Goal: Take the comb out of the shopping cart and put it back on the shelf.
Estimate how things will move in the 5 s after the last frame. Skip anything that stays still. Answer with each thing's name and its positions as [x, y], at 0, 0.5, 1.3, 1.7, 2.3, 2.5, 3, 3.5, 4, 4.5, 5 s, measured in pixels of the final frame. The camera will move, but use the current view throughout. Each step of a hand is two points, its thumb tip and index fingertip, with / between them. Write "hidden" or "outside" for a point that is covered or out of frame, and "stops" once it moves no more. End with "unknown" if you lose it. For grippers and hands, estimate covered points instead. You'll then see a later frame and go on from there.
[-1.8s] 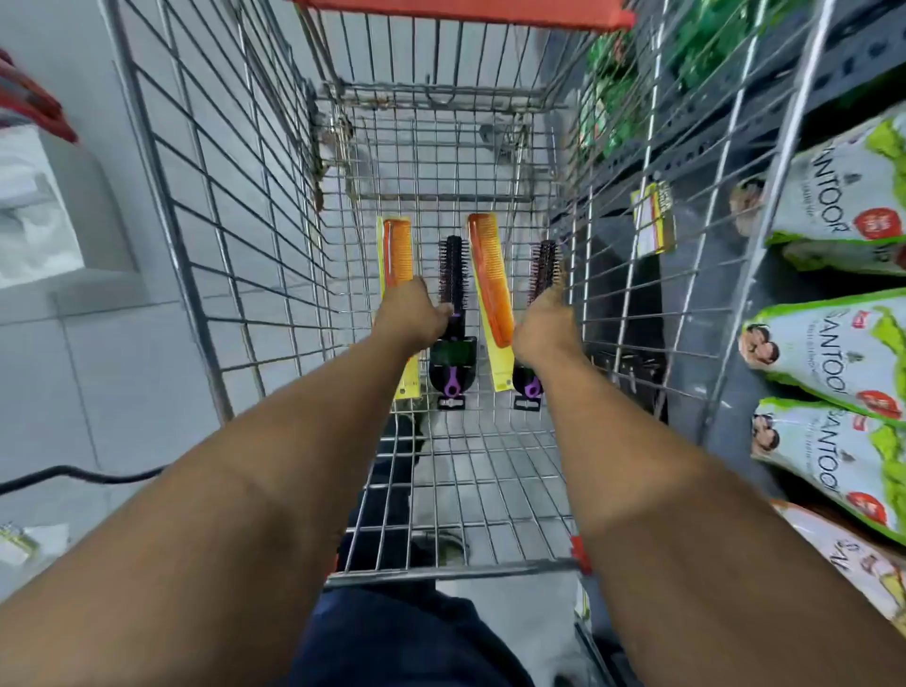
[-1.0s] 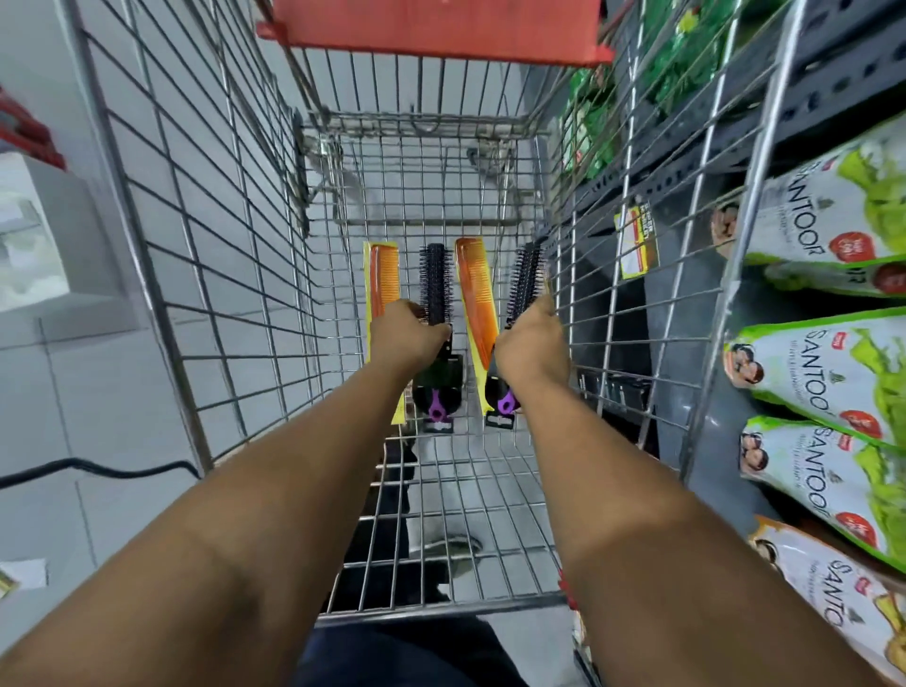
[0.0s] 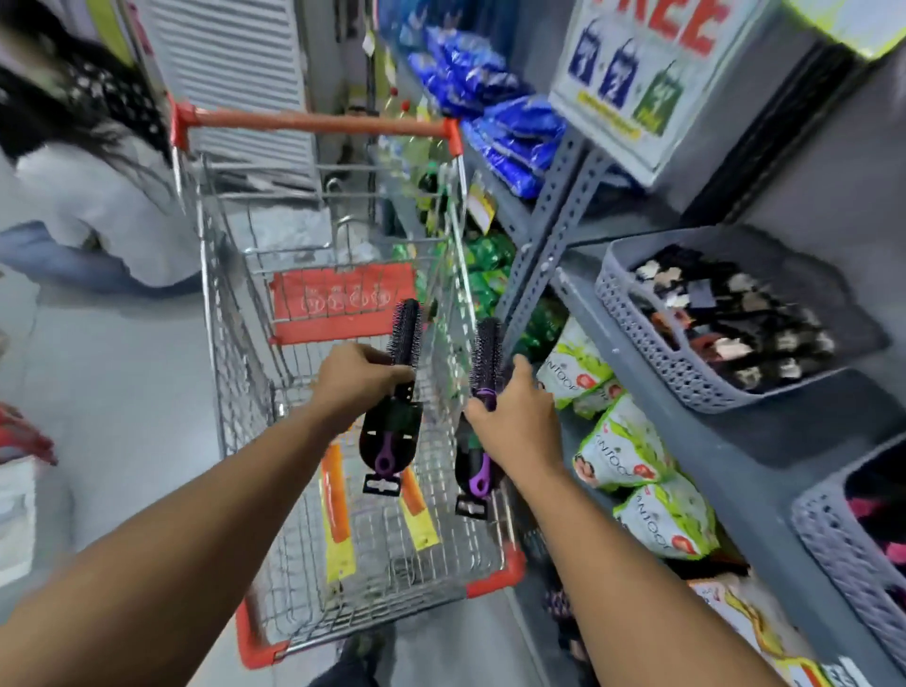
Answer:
black and purple round hairbrush: [395, 397] [621, 380] outside [905, 507] [878, 519] [894, 517] hidden hidden hidden hidden hidden
black and purple round hairbrush: [483, 408] [728, 434] outside outside outside outside hidden hidden hidden hidden hidden
orange comb on yellow card: [412, 496] [412, 496] [412, 496] [412, 496] [412, 496] [412, 496] [412, 496] [412, 496] [412, 496] [408, 495] [413, 472]
left hand: [416, 375]/[402, 383] [664, 359]/[637, 358] outside outside outside/[901, 476] outside/[893, 450] [617, 282]/[624, 249] [335, 353]/[330, 325] [321, 484]/[321, 467] [327, 527]/[316, 521] [349, 497]/[344, 508]
right hand: [476, 395]/[519, 354] [737, 400]/[817, 351] outside outside outside outside [788, 364]/[809, 339] [455, 365]/[469, 336] [407, 447]/[411, 431] [403, 498]/[419, 492] [414, 461]/[417, 466]

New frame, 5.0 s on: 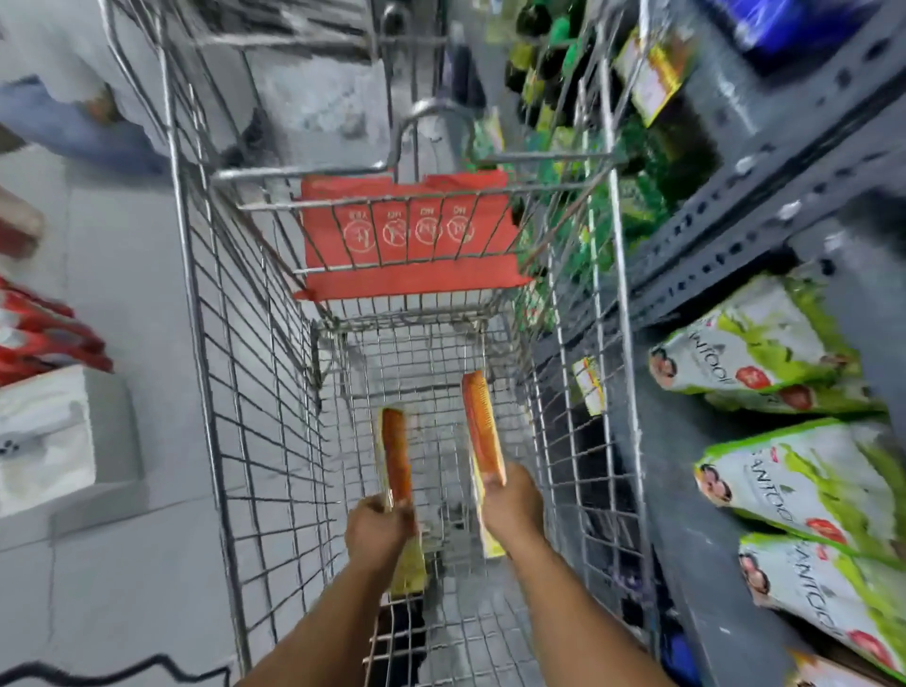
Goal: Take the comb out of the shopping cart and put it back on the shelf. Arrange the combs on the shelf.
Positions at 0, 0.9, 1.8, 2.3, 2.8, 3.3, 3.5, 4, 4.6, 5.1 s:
orange comb on yellow card: [401, 496] [842, 644] hidden outside outside hidden hidden hidden hidden hidden
orange comb on yellow card: [486, 460] outside hidden hidden hidden hidden hidden hidden hidden hidden
left hand: [408, 505]/[402, 515] outside unknown
right hand: [496, 471]/[497, 470] outside unknown

